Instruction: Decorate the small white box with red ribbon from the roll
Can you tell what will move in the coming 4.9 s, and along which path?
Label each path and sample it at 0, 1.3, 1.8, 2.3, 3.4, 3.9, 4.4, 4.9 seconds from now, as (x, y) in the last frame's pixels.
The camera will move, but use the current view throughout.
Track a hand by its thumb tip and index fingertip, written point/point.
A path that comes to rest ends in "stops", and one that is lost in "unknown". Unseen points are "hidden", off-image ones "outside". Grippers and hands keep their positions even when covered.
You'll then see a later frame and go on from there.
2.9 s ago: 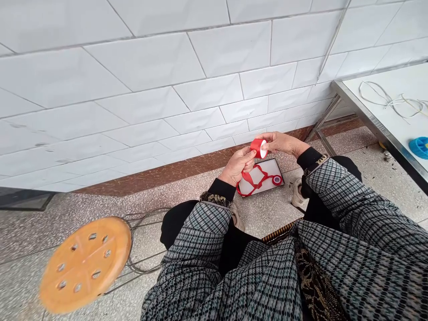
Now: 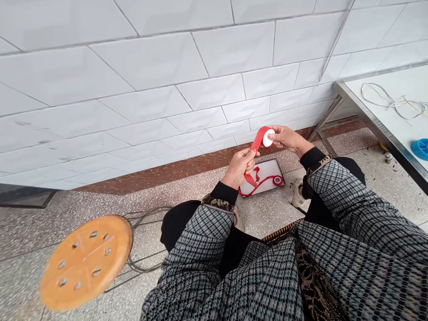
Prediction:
red ribbon roll with white core: (266, 136) (258, 145) (259, 150) (267, 140) (259, 142) (255, 146) (264, 135) (265, 137)
left hand: (259, 149)/(257, 156) (260, 150)/(260, 146) (259, 153)/(257, 159) (262, 153)/(255, 156) (258, 147)/(257, 144) (254, 150)/(252, 149) (254, 145)/(248, 154) (251, 142)/(246, 151)
right hand: (263, 137)/(264, 133) (255, 142)/(258, 149) (262, 153)/(253, 139) (268, 144)/(265, 135) (256, 137)/(261, 146) (256, 148)/(250, 143) (263, 138)/(261, 134) (265, 139)/(263, 136)

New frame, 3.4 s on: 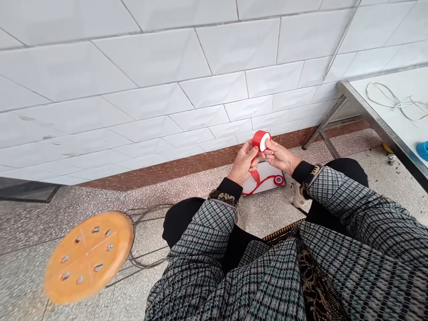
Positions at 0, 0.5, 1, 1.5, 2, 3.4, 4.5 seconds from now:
left hand: (260, 146)/(259, 143) (256, 149)/(254, 148) (257, 144)/(251, 153) (254, 141)/(249, 150) (259, 145)/(255, 153) (253, 139)/(252, 138) (254, 145)/(251, 152)
right hand: (259, 136)/(263, 145) (259, 147)/(252, 142) (265, 137)/(263, 134) (268, 139)/(266, 136) (268, 134)/(263, 132) (255, 133)/(260, 140) (266, 135)/(263, 131)

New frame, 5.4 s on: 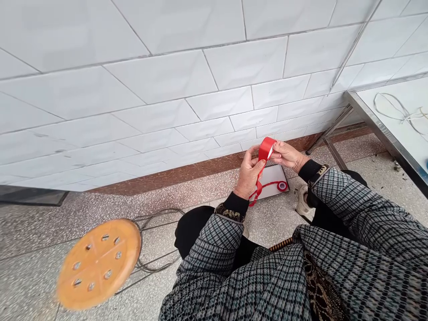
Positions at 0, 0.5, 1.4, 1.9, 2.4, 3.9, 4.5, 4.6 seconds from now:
red ribbon roll with white core: (267, 148) (264, 151) (265, 153) (268, 148) (266, 147) (261, 156) (268, 145) (267, 146)
left hand: (267, 159)/(261, 149) (264, 159)/(264, 147) (262, 158)/(259, 156) (259, 157)/(256, 162) (262, 158)/(261, 165) (262, 160)/(258, 158) (261, 158)/(259, 164) (261, 158)/(260, 164)
right hand: (272, 145)/(270, 147) (263, 145)/(267, 152) (269, 156)/(263, 148) (269, 150)/(265, 140) (267, 149)/(264, 142) (263, 161)/(254, 148) (268, 151)/(264, 142) (267, 151)/(264, 143)

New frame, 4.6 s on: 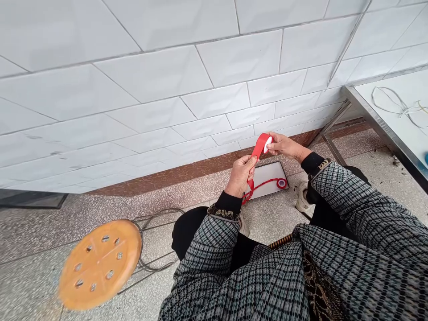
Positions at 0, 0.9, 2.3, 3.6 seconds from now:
red ribbon roll with white core: (265, 144) (258, 151) (267, 145) (264, 149)
left hand: (259, 155)/(258, 162) (260, 157)/(255, 153) (263, 160)/(260, 165) (264, 157)/(259, 149)
right hand: (265, 148)/(262, 141) (260, 153)/(258, 155) (267, 148)/(266, 144) (265, 152)/(267, 151)

